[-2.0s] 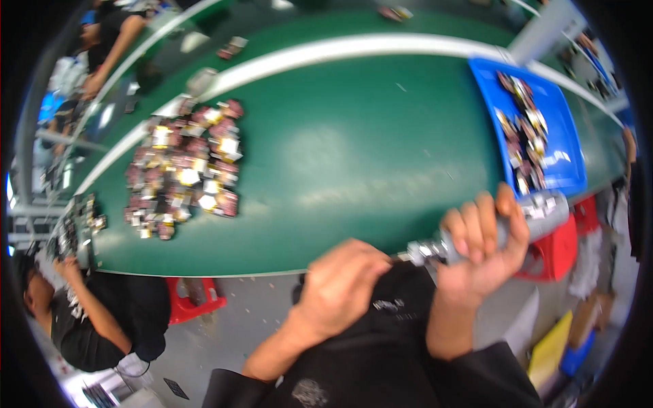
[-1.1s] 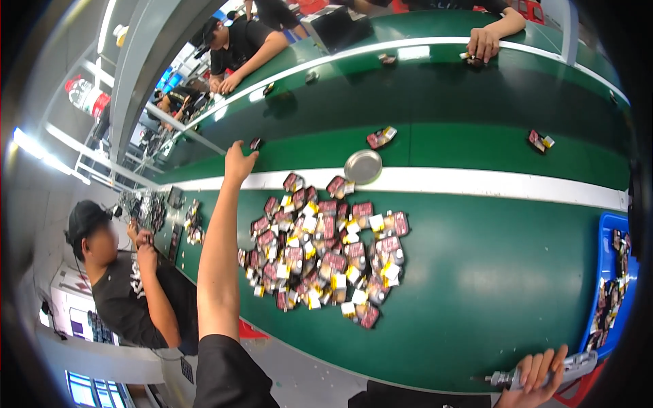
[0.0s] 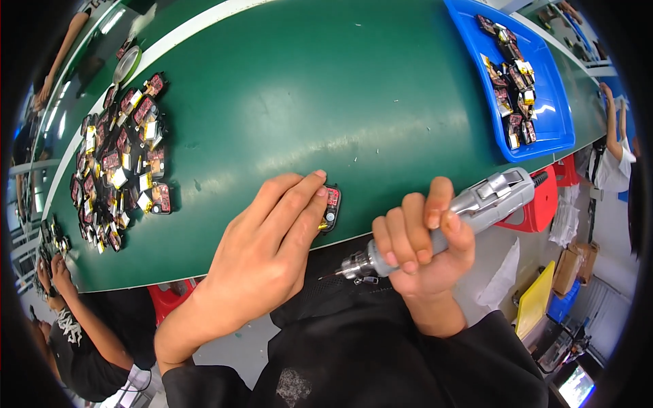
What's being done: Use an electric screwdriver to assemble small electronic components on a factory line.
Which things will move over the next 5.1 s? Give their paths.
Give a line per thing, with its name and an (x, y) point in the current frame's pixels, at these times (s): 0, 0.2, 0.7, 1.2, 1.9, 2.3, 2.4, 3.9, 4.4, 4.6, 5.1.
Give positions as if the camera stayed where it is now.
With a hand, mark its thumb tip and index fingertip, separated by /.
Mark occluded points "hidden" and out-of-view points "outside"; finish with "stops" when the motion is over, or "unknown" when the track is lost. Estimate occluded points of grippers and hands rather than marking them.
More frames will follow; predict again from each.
gray electric screwdriver: (444, 226) (422, 243) (431, 229) (454, 186) (434, 179) (510, 188) (507, 192) (469, 218) (465, 229) (464, 209) (468, 184)
small black and red electronic module: (330, 208) (332, 209) (338, 218) (342, 219) (346, 218) (116, 161) hidden hidden hidden hidden hidden
left hand: (303, 227)/(316, 194) (307, 224)/(317, 195) (308, 244)/(314, 212) (305, 244)/(321, 210) (313, 254)/(323, 215) (134, 207)/(124, 161) (109, 188)/(96, 154) (308, 250)/(313, 248) (332, 249)/(326, 252) (342, 241)/(333, 236) (63, 124)/(57, 121)
right hand: (452, 214)/(438, 222) (418, 233)/(405, 243) (429, 230)/(412, 236) (545, 138)/(490, 161) (435, 178)/(424, 185) (544, 173)/(527, 166) (528, 173)/(513, 173) (549, 174)/(526, 184) (541, 193)/(516, 203) (527, 169)/(507, 181) (491, 155)/(483, 170)

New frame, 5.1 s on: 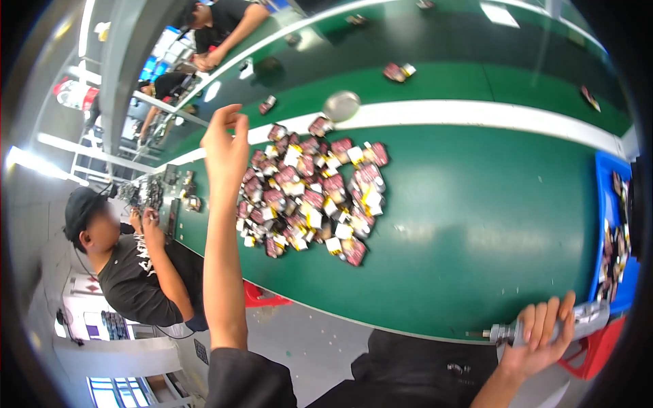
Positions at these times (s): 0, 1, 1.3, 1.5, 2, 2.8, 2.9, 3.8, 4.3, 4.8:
gray electric screwdriver: (549, 325) (551, 337) (522, 356) (512, 366) (498, 358) (541, 327) (541, 328) (566, 343) (560, 346) (562, 346)
small black and red electronic module: (267, 104) (439, 301) (452, 295) (456, 298) (471, 330) (472, 330) (473, 330) (390, 299) hidden hidden
left hand: (247, 121)/(238, 112) (417, 292)/(446, 265) (427, 300)/(450, 281) (433, 301)/(452, 285) (448, 334)/(462, 317) (443, 340)/(464, 320) (443, 340)/(464, 321) (374, 301)/(388, 281) (451, 287)/(471, 275) (494, 315)/(498, 306)
right hand: (573, 308)/(563, 317) (570, 322)/(563, 327) (535, 350)/(527, 351) (517, 359)/(511, 359) (482, 350)/(475, 352) (594, 308)/(564, 317) (593, 309)/(563, 319) (595, 336)/(589, 330) (576, 332)/(567, 335) (574, 331)/(568, 335)

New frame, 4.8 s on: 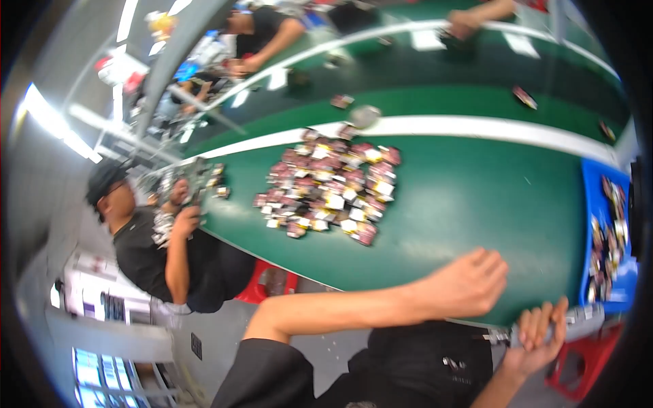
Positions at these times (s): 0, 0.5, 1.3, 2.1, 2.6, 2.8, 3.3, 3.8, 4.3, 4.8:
gray electric screwdriver: (551, 326) (559, 320) (563, 318) (555, 318) (554, 311) (540, 306) (546, 308) (520, 323) (498, 335) (506, 330)
small black and red electronic module: (342, 101) (342, 101) (342, 101) (342, 101) (342, 101) (342, 101) (305, 99) (447, 286) (462, 300) (462, 305)
left hand: (481, 291)/(484, 282) (486, 313)/(485, 308) (488, 317)/(483, 315) (471, 314)/(474, 313) (374, 203)/(368, 185) (296, 121)/(287, 109) (304, 110)/(304, 101) (430, 288)/(453, 266) (449, 301)/(457, 290) (442, 308)/(460, 293)
right hand: (562, 311)/(556, 316) (586, 303)/(579, 304) (588, 299)/(581, 301) (588, 300)/(580, 301) (580, 291)/(572, 296) (564, 288)/(557, 295) (563, 293)/(554, 301) (535, 316)/(524, 321) (492, 326)/(482, 330) (497, 323)/(486, 326)

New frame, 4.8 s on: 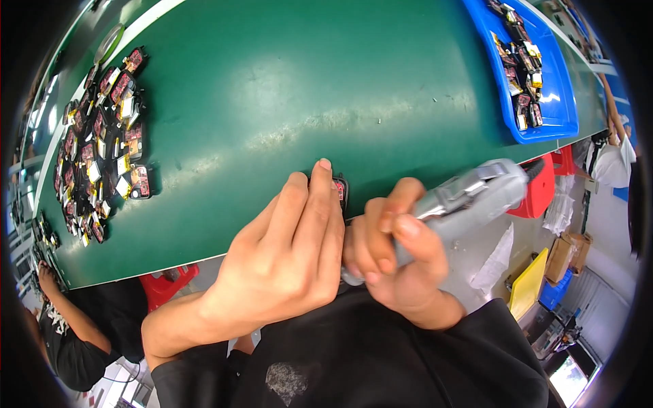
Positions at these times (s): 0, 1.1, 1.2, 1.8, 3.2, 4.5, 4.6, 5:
gray electric screwdriver: (434, 219) (469, 139) (469, 139) (541, 170) (505, 201) (538, 224) (536, 221) (550, 229)
small black and red electronic module: (338, 195) (345, 202) (345, 202) (242, 165) hidden hidden hidden hidden
left hand: (308, 218)/(321, 186) (310, 230)/(316, 192) (310, 230)/(316, 192) (220, 207)/(216, 156) (340, 152)/(357, 118) (393, 236)/(400, 236) (392, 236)/(397, 235) (405, 230)/(401, 233)
right hand: (411, 214)/(394, 223) (534, 84)/(462, 138) (532, 86)/(460, 137) (574, 163)/(548, 143) (515, 179)/(504, 184) (596, 208)/(586, 207) (596, 207)/(587, 205) (592, 212)/(586, 214)

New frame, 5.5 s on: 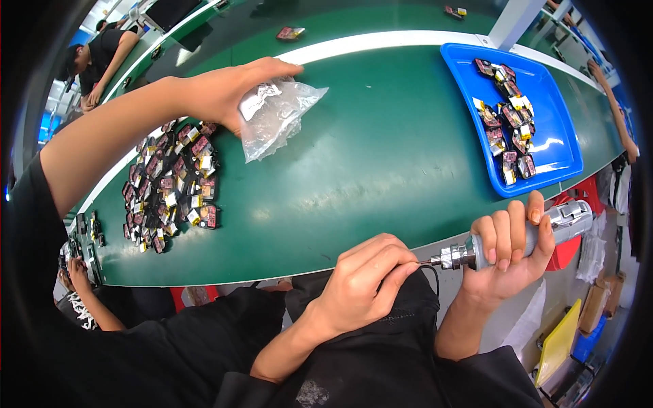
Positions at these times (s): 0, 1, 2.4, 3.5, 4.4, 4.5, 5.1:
gray electric screwdriver: (515, 240) (479, 214) (475, 213) (485, 232) (488, 230) (484, 230) (482, 233)
small black and red electronic module: (205, 74) (205, 74) (210, 7) (372, 155) stops
clear plastic bag of screws: (276, 114) (276, 114) (276, 114) (281, 126) (273, 126) (282, 130) (274, 117)
left hand: (410, 262)/(408, 261) (191, 107)/(201, 125) (249, 124)/(249, 93) (250, 114)/(268, 97) (254, 120)/(270, 111) (256, 120)/(268, 109) (249, 117)/(243, 106)
right hand: (550, 218)/(539, 218) (500, 188)/(490, 194) (491, 194)/(481, 204) (491, 215)/(482, 222) stops

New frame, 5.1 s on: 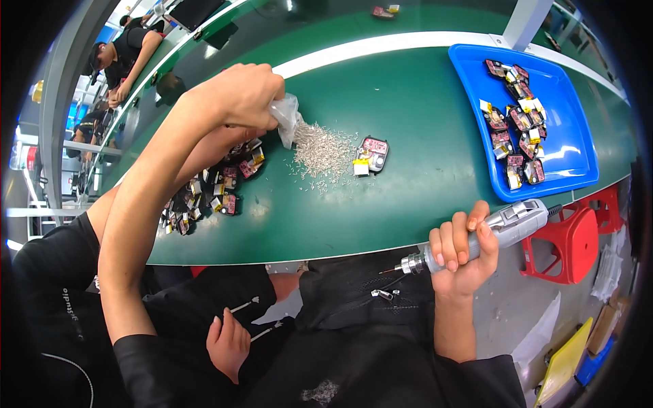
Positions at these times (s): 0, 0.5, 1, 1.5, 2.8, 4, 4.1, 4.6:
gray electric screwdriver: (475, 239) (475, 239) (476, 236) (473, 235) (476, 243) (517, 220) (502, 204) (495, 200)
small black and red electronic module: (371, 155) (371, 155) (371, 155) (371, 155) (400, 161) (424, 223) stops
clear plastic bag of screws: (286, 117) (271, 117) (211, 87) (166, 100) (136, 174) hidden hidden hidden
left hand: (263, 118)/(258, 107) (245, 111)/(282, 103) (205, 76)/(234, 62) (158, 123)/(182, 69) (390, 164)/(396, 150) (394, 241)/(408, 212) (390, 244)/(404, 212) (396, 237)/(410, 215)
right hand: (485, 222)/(476, 227) (487, 219)/(477, 224) (486, 216)/(477, 223) (484, 212)/(475, 219) (484, 228)/(474, 233) (574, 199)/(539, 207) (560, 181)/(523, 185) (546, 165)/(511, 175)

